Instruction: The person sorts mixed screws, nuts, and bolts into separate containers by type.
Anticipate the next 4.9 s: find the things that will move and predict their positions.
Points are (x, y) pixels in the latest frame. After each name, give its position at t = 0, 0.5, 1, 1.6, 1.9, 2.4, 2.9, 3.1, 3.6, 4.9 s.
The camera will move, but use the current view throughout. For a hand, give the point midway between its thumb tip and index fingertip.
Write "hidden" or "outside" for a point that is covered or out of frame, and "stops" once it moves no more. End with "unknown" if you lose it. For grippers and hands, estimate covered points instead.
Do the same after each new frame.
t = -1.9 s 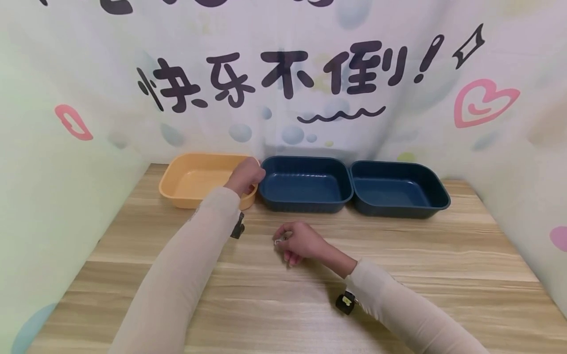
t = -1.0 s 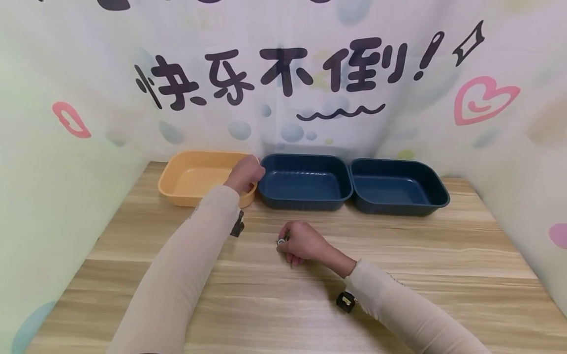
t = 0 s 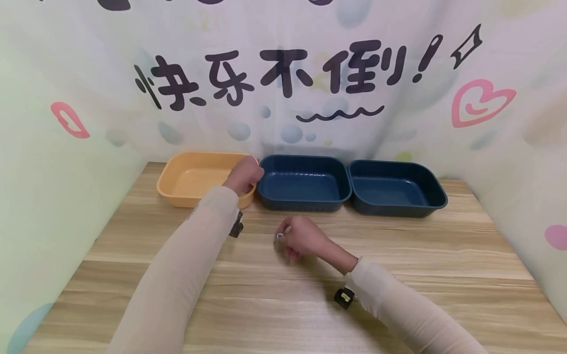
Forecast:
silver hex nut: (280, 236) (281, 215) (292, 186) (299, 175) hidden hidden hidden hidden (322, 193) (322, 193)
right hand: (277, 239) (278, 217) (288, 190) (296, 177) (296, 180) (294, 183) (289, 200) (290, 208) (290, 221) (286, 244)

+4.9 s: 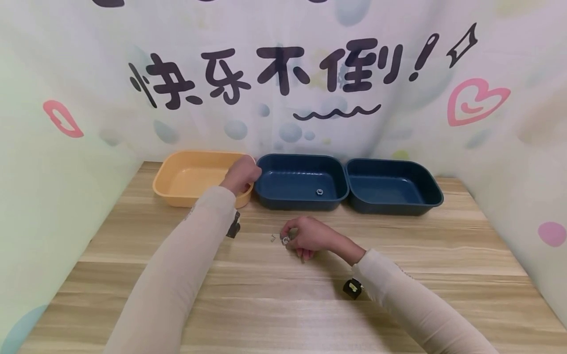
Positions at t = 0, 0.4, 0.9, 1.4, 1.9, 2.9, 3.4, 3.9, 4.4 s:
silver hex nut: (285, 240) (286, 240) (286, 240) (285, 232) (285, 207) (299, 181) hidden hidden hidden
right hand: (283, 243) (283, 244) (283, 244) (282, 236) (283, 211) (295, 183) (297, 182) (298, 180) (312, 159)

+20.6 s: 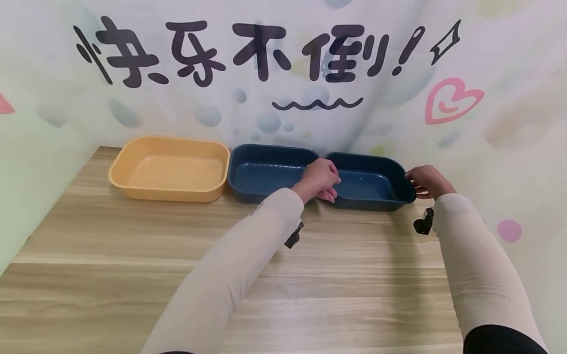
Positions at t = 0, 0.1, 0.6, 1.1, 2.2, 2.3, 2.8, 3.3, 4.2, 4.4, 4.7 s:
small metal screw: (339, 182) (341, 182) (351, 180) (360, 178) stops
left hand: (337, 180) (336, 180) (332, 179) (326, 179) (268, 217) (263, 219) (256, 229) (256, 231) stops

